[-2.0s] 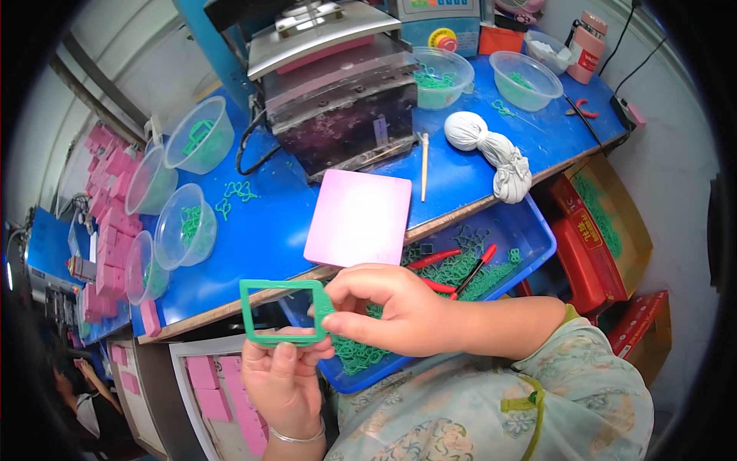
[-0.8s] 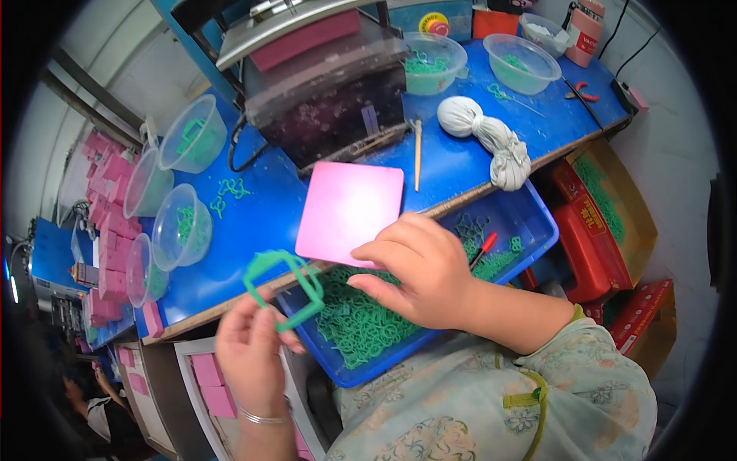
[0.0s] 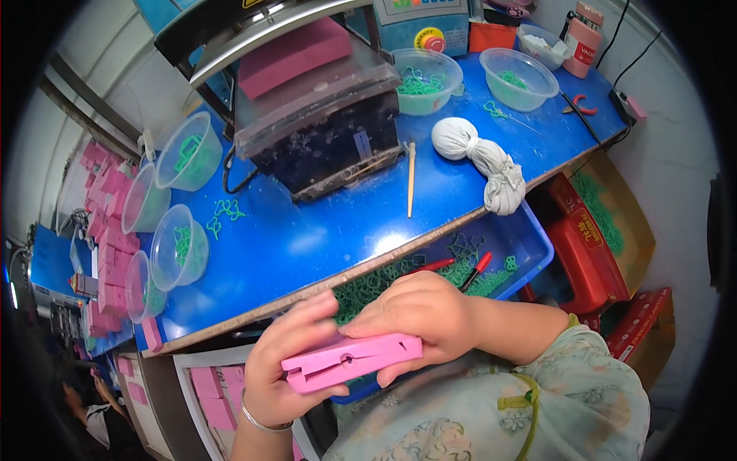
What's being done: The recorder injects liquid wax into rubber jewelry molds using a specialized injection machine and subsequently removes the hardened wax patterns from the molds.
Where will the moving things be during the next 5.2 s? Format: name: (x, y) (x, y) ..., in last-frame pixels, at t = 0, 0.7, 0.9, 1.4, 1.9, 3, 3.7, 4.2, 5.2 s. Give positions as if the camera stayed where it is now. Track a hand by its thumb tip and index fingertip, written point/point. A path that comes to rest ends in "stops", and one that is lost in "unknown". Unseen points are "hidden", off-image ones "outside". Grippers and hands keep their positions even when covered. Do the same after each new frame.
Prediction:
large pink rubber mold: (351, 360) (347, 377) (344, 359) (324, 343) (250, 359) hidden (342, 369) (364, 301) (296, 76)
large pink rubber mold: (294, 58) (294, 58) (294, 58) (294, 58) (294, 58) (273, 252) (267, 269) (267, 269) (283, 245)
clear plastic plate: (313, 95) (313, 95) (313, 95) (313, 95) (313, 95) (365, 365) (396, 327) (380, 362) (306, 102)
left hand: (361, 388)/(326, 312) (330, 418)/(323, 363) (352, 387)/(292, 344) (353, 340)/(329, 348) (281, 405)/(262, 305) (299, 296)/(241, 233) (385, 398)/(365, 393) (256, 333)/(225, 279) (309, 271)/(256, 226)
right hand: (381, 374)/(358, 328) (375, 393)/(351, 353) (362, 371)/(344, 334) (352, 361)/(325, 320) (345, 107)/(313, 135) (426, 395)/(380, 352) (419, 395)/(399, 394) (465, 375)/(405, 349) (365, 74)/(350, 123)

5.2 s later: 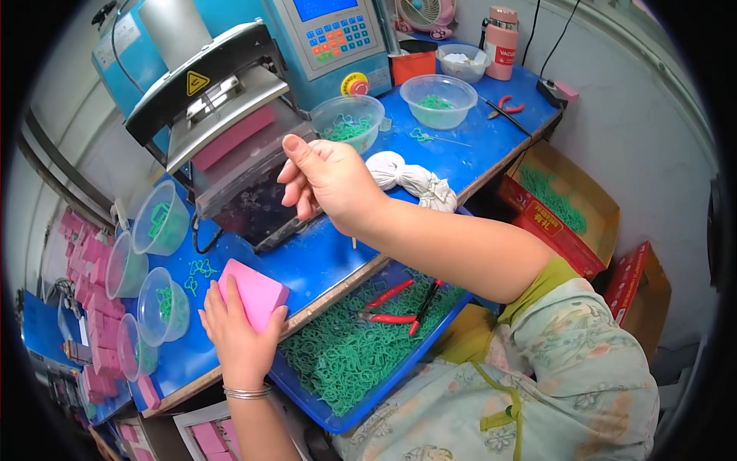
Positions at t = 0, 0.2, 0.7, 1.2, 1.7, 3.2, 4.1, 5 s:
large pink rubber mold: (253, 293) (254, 292) (256, 293) (268, 348) outside outside stops
small pink rubber mold: hidden hidden hidden hidden (244, 419) (237, 427) (239, 427) (344, 372)
left hand: (281, 314)/(227, 279) (280, 314)/(229, 279) (275, 314)/(225, 267) (293, 369)/(235, 337) outside (261, 422)/(246, 416) (251, 418)/(239, 414) (340, 378)/(318, 352)
right hand: (292, 134)/(288, 177) (287, 132)/(283, 175) (278, 135)/(292, 172) (292, 118)/(305, 143) (303, 103)/(318, 137) (315, 143)/(330, 190) (373, 299)/(376, 284) (340, 369)/(342, 376)

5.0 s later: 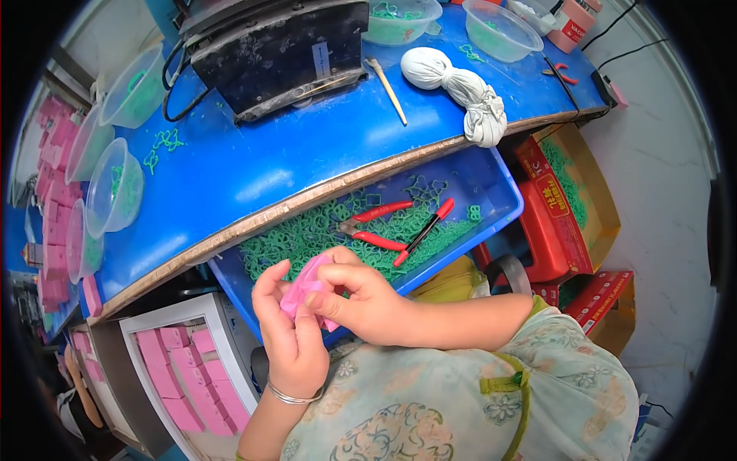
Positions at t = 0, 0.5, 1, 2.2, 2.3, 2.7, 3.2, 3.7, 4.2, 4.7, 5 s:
small pink rubber mold: (309, 293) (312, 301) (288, 332) (299, 330) (298, 325) (295, 316) (308, 330) (292, 335) (314, 350) (312, 334) (298, 315)
small green wax pattern: hidden (288, 310) (263, 322) (278, 317) (281, 311) (282, 314) (284, 319) (282, 324) (280, 314) (277, 321) (291, 321)
left hand: (306, 304)/(286, 264) (295, 330)/(278, 269) (218, 297)/(274, 287) (231, 288)/(287, 277) (234, 288)/(284, 275) (328, 315)/(313, 273) (217, 306)/(270, 257) (215, 319)/(272, 272) (289, 324)/(288, 307) (288, 318)/(280, 314) (285, 317)/(282, 314)
right hand: (310, 293)/(308, 301) (333, 251)/(309, 277) (314, 365)/(277, 284) (308, 292)/(312, 302) (308, 287)/(307, 290) (296, 321)/(293, 303) (303, 310)/(292, 295) (309, 316)/(311, 305) (308, 319)/(298, 297) (311, 306)/(297, 296) (307, 304)/(305, 294)

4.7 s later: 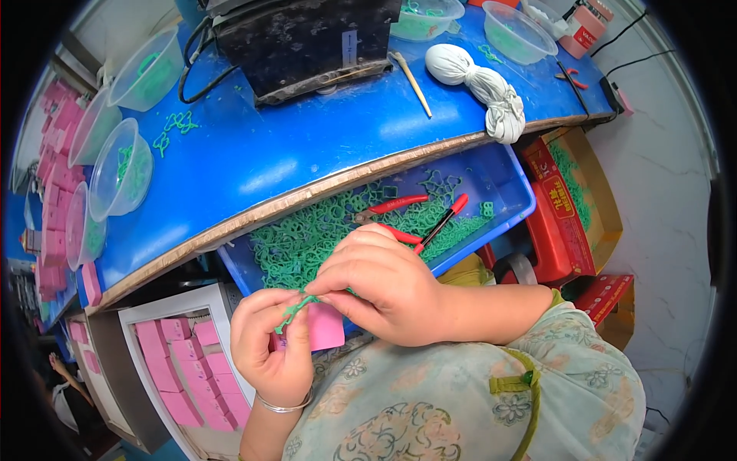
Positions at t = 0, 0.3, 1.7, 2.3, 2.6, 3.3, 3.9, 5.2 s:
small pink rubber mold: (324, 327) (311, 306) (319, 335) (279, 329) (297, 313) (296, 320) (310, 310) (318, 313)
left hand: (305, 308)/(297, 304) (302, 307)/(300, 304) (309, 311)/(303, 301) (235, 288)/(286, 289) (254, 304)/(318, 299) (227, 291)/(274, 261) (267, 295)/(285, 274) (310, 305)/(297, 282)
right hand: (332, 296)/(319, 285) (327, 294)/(326, 283) (332, 323)/(330, 301) (463, 71)/(475, 73) (436, 35)/(439, 14) (314, 306)/(314, 288) (306, 289)/(313, 286) (326, 299)/(329, 291)

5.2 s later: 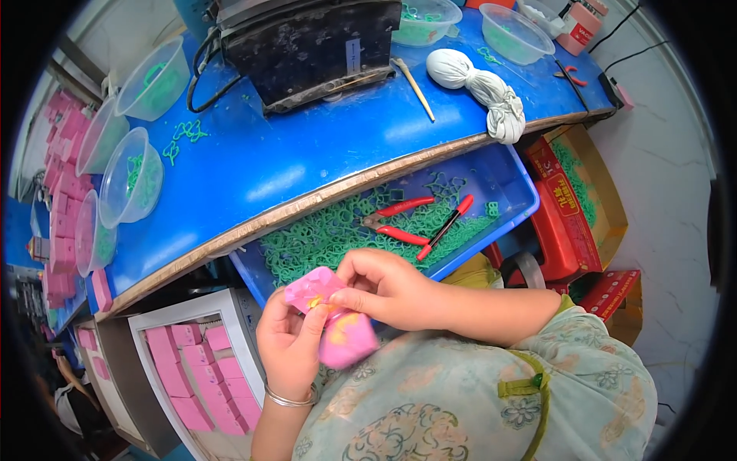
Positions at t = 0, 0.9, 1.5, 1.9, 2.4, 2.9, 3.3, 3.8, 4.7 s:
large pink rubber mold: outside outside outside outside (338, 47) (296, 156) (286, 149) (286, 149) (173, 341)
clear plastic plate: outside outside outside outside (359, 154) (383, 289) (366, 260) (353, 270) outside
small pink rubber mold: (329, 315) (325, 311) (321, 284) (242, 210) (232, 193) (253, 193) (359, 276) (332, 224) outside
left hand: (321, 307)/(308, 285) (308, 306)/(303, 282) (312, 297)/(302, 278) (258, 245)/(222, 180) (283, 234)/(176, 124) (289, 230)/(226, 178) (385, 315)/(364, 283) (275, 278)/(244, 231) (210, 363)/(142, 338)
right hand: (336, 300)/(339, 293) (339, 300)/(335, 283) (340, 292)/(332, 262) outside/(325, 20) (454, 201)/(368, 157) (468, 332)/(396, 299) (425, 340)/(375, 305) (434, 335)/(376, 290) outside/(353, 0)

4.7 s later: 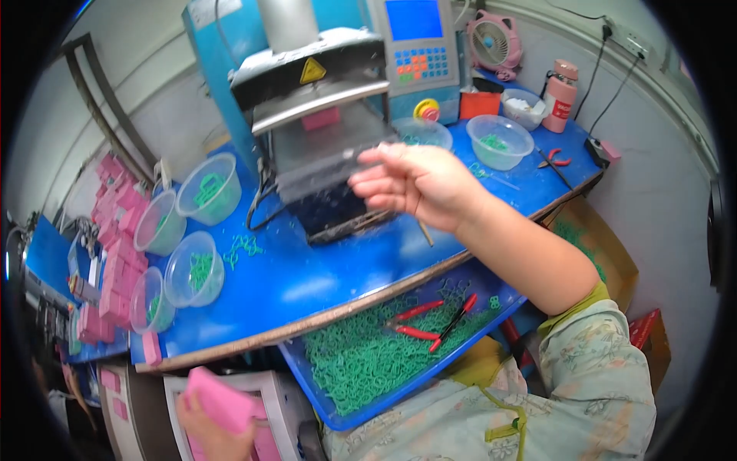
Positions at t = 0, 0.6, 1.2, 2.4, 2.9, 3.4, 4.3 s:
large pink rubber mold: (221, 400) outside outside stops
small pink rubber mold: (254, 409) (254, 409) (253, 410) (352, 366) (354, 365) (319, 392) (339, 394)
small green wax pattern: hidden hidden hidden (350, 379) (343, 378) (301, 379) (331, 392)
left hand: (247, 425)/(190, 393) outside (264, 420)/(241, 411) (351, 381)/(326, 351) (345, 391)/(330, 358) (263, 363)/(318, 361) (289, 368)/(331, 358)
right hand: (386, 147)/(364, 160) (411, 124)/(395, 129) (395, 134)/(378, 152) (350, 364)/(346, 371) (370, 324)/(347, 351) (369, 413)/(354, 376) (355, 398)/(343, 378)

